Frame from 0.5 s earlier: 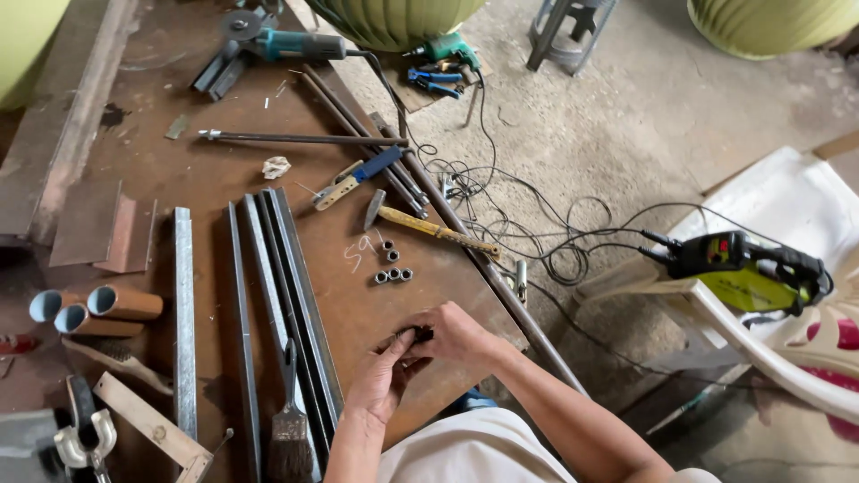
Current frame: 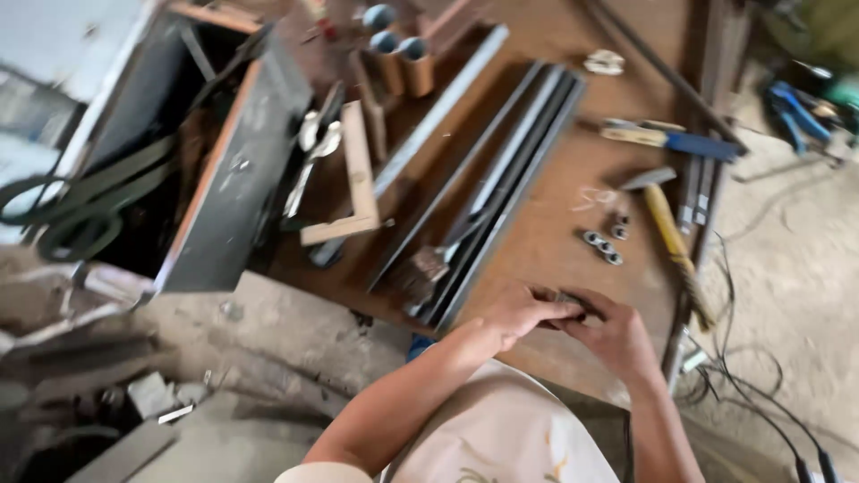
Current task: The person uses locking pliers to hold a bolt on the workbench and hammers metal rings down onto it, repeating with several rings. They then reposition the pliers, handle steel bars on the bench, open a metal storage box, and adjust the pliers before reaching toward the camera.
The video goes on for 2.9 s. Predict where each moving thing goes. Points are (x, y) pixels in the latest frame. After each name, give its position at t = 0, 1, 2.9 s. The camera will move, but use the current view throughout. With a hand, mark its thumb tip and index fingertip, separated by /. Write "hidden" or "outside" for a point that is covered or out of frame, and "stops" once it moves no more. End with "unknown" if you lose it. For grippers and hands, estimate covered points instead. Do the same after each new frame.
small dark metal piece: (574, 306) (602, 323) hidden
left hand: (567, 304)/(573, 305) (354, 173)/(352, 167) unknown
right hand: (563, 323)/(564, 295) (581, 322)/(587, 311) (764, 84)/(773, 51)

